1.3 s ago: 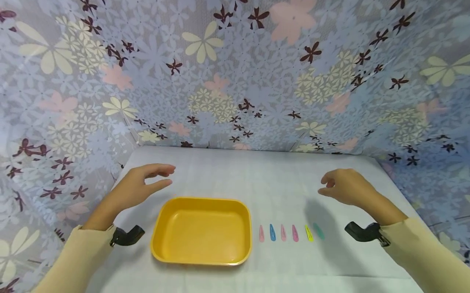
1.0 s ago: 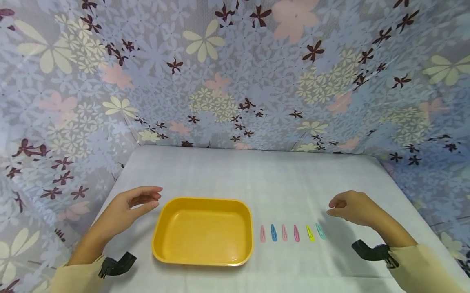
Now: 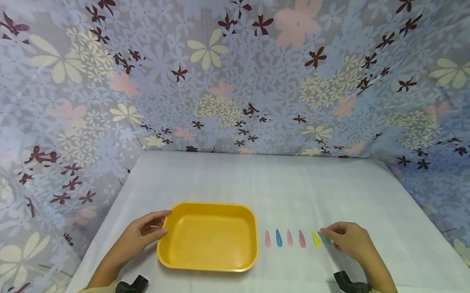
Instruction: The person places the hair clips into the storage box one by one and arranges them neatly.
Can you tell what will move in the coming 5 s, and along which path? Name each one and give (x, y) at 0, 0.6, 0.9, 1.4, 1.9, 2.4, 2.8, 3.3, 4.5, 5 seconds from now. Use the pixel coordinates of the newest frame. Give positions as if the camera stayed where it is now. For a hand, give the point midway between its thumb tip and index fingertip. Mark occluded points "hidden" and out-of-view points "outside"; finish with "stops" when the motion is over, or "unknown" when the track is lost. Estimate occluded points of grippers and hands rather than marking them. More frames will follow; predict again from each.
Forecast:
light teal hair clip: (326, 238) (326, 240) (326, 240) (327, 239) (327, 239) (329, 239) (330, 240) (329, 240) (288, 217) (246, 221)
right hand: (327, 230) (325, 231) (326, 231) (328, 232) (327, 231) (329, 232) (330, 232) (330, 233) (293, 211) (253, 215)

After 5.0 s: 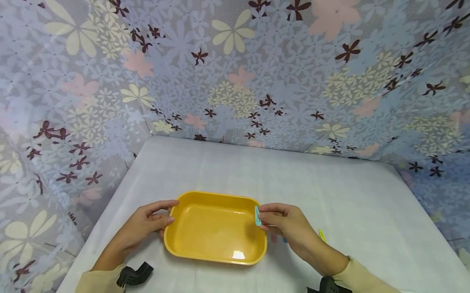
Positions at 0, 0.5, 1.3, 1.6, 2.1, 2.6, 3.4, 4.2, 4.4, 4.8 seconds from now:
light teal hair clip: (258, 216) (236, 216) (203, 228) (196, 227) (188, 226) stops
right hand: (264, 211) (242, 212) (208, 220) (201, 220) (193, 221) (192, 223) (203, 212) (297, 188) (326, 195) (339, 219)

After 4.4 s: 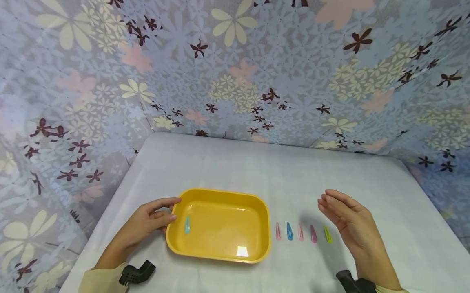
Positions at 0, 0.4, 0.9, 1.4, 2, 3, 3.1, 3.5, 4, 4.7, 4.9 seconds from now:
right hand: (331, 194) (344, 217) (330, 229) (330, 230) (329, 229) (329, 229) (328, 229) (328, 228) (328, 229) (329, 225) (324, 221)

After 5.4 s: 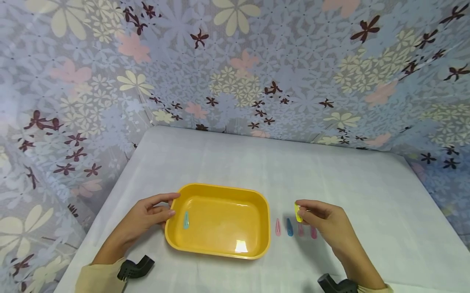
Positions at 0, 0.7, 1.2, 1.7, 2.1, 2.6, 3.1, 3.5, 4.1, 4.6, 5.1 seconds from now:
yellow hair clip: (298, 212) (247, 214) (217, 223) (203, 218) (203, 219) (198, 221) stops
right hand: (301, 205) (253, 206) (221, 216) (209, 211) (208, 214) (203, 216) (203, 218) (204, 219) (203, 220) (226, 203) (312, 194)

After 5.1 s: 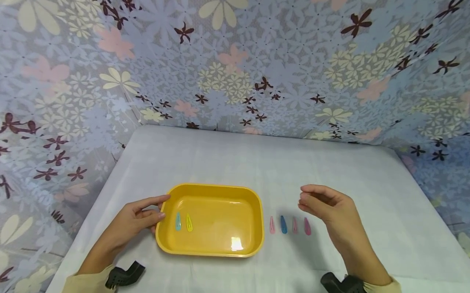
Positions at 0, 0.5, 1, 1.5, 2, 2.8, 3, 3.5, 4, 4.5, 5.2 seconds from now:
dark pink hair clip: (307, 226) (307, 226) (307, 226) (307, 227) (307, 226) (306, 226) (306, 227) (306, 226) (306, 227) (306, 226) (292, 213)
right hand: (304, 192) (318, 214) (314, 219) (312, 221) (311, 222) (310, 220) (310, 220) (310, 220) (310, 221) (311, 219) (297, 205)

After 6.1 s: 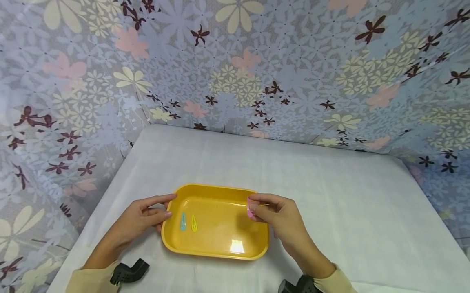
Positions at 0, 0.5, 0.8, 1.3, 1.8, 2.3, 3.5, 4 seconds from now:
dark pink hair clip: (250, 208) (220, 215) (212, 218) (204, 223) (207, 225) hidden (207, 223) (207, 223)
right hand: (255, 201) (225, 208) (218, 211) (210, 216) (213, 221) (211, 217) (303, 218) (306, 222)

